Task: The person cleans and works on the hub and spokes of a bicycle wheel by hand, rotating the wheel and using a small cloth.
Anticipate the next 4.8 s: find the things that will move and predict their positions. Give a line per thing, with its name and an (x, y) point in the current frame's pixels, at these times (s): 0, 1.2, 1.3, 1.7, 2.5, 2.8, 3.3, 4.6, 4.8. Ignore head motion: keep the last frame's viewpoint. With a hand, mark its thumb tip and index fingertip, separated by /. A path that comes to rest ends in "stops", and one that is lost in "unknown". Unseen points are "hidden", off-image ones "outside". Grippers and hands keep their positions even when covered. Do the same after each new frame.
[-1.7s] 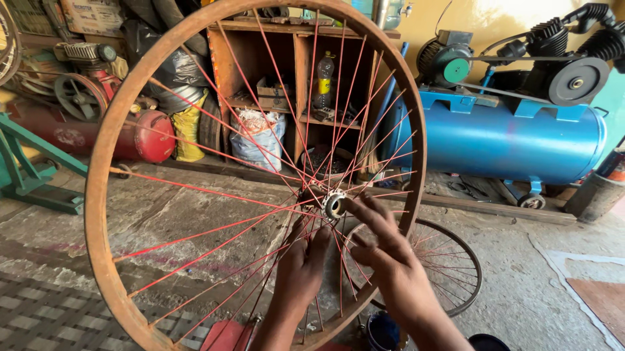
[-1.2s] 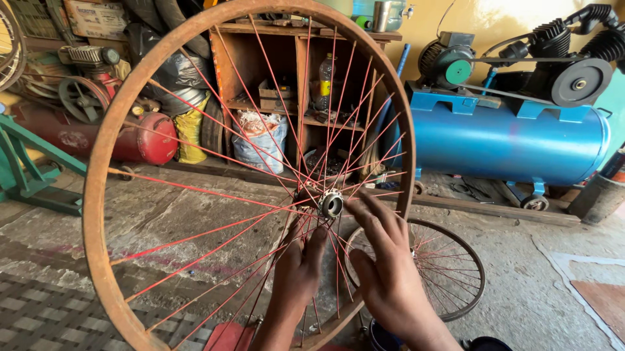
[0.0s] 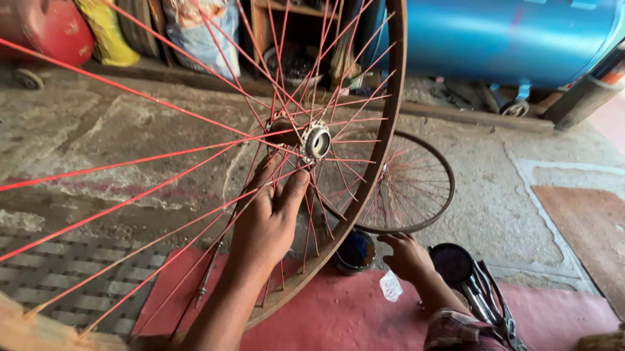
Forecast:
rusty bicycle wheel with red spokes: (301, 138) (302, 140) (300, 134) (279, 93) (259, 86) (262, 88) (248, 88) (278, 136) (282, 134)
left hand: (305, 173)/(287, 147) (307, 168)/(283, 148) (302, 171)/(278, 148) (281, 143)/(257, 201) (273, 140)/(260, 196) (265, 141)/(248, 196) (253, 140)/(242, 196) (265, 173)/(255, 139) (274, 181)/(243, 145)
right hand: (384, 258)/(379, 235) (396, 216)/(403, 196) (414, 182)/(424, 165) (370, 122)/(358, 82) (304, 180)/(282, 82) (328, 178)/(269, 93) (330, 168)/(303, 61) (301, 195)/(300, 66) (293, 184)/(316, 62)

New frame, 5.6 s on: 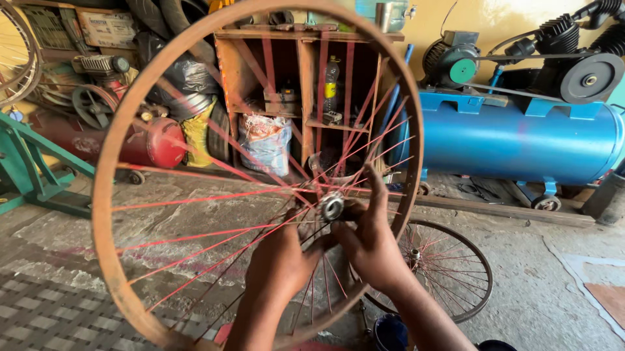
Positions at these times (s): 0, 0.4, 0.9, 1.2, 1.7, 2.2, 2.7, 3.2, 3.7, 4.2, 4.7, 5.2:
rusty bicycle wheel with red spokes: (320, 203) (318, 209) (336, 226) (339, 235) (339, 232) (339, 223) (332, 215) (327, 220) stops
left hand: (326, 243)/(294, 200) (331, 238)/(304, 236) (338, 253)/(307, 248) (341, 261)/(314, 254) (342, 258)/(313, 262) (344, 248)/(327, 225) (336, 244)/(320, 232) (334, 246)/(310, 245) (334, 244)/(309, 232) (336, 248)/(307, 244) (330, 241)/(303, 235) (331, 244)/(313, 237)
right hand: (337, 228)/(371, 166) (398, 215)/(417, 185) (416, 336)/(408, 316) outside/(396, 342) (405, 346)/(396, 341) (451, 241)/(450, 227) (373, 245)/(370, 207) (366, 244)/(344, 212) (375, 239)/(354, 226) (377, 240)/(342, 220) (369, 239)/(351, 200) (384, 239)/(336, 212)

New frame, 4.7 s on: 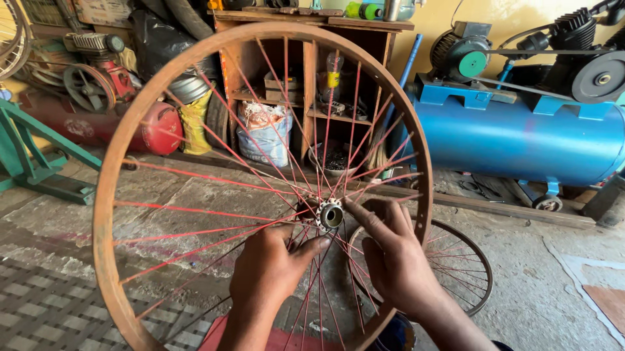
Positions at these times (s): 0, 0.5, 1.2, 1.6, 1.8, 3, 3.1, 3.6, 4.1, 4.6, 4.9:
rusty bicycle wheel with red spokes: (321, 213) (323, 215) (315, 216) (314, 216) (313, 217) (310, 204) (310, 205) (309, 203) (300, 199) (319, 207) (327, 218)
left hand: (328, 242)/(298, 233) (329, 246)/(308, 236) (323, 246)/(307, 221) (325, 244)/(301, 232) (326, 245)/(309, 218) (323, 231)/(297, 226) (327, 231)/(291, 217) (323, 233)/(298, 235) (316, 223)/(283, 221) (337, 231)/(322, 253) (341, 242)/(335, 254)
right hand: (369, 241)/(351, 200) (384, 241)/(334, 212) (379, 228)/(344, 217) (375, 239)/(326, 216) (388, 218)/(324, 214) (356, 232)/(328, 200) (354, 220)/(332, 194) (344, 248)/(319, 186) (393, 218)/(394, 211) (446, 308)/(446, 308) outside/(413, 350)

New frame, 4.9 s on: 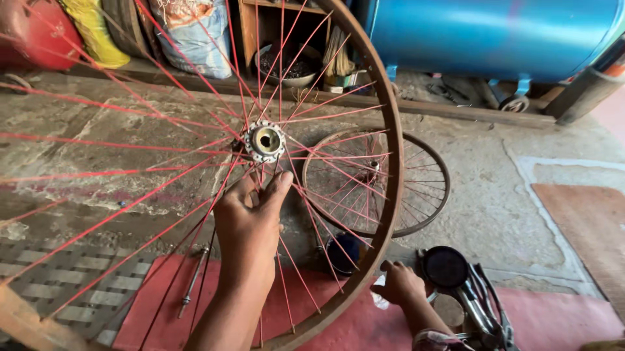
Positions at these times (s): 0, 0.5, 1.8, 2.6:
rusty bicycle wheel with red spokes: (260, 142) (256, 136) outside outside
small white cloth-like packet: (379, 294) (389, 280) hidden hidden
left hand: (287, 176)/(280, 193) (274, 175)/(272, 190) outside (123, 251)/(135, 211)
right hand: (372, 290)/(382, 268) (399, 271)/(399, 268) (106, 76)/(126, 68) (65, 272)/(41, 224)

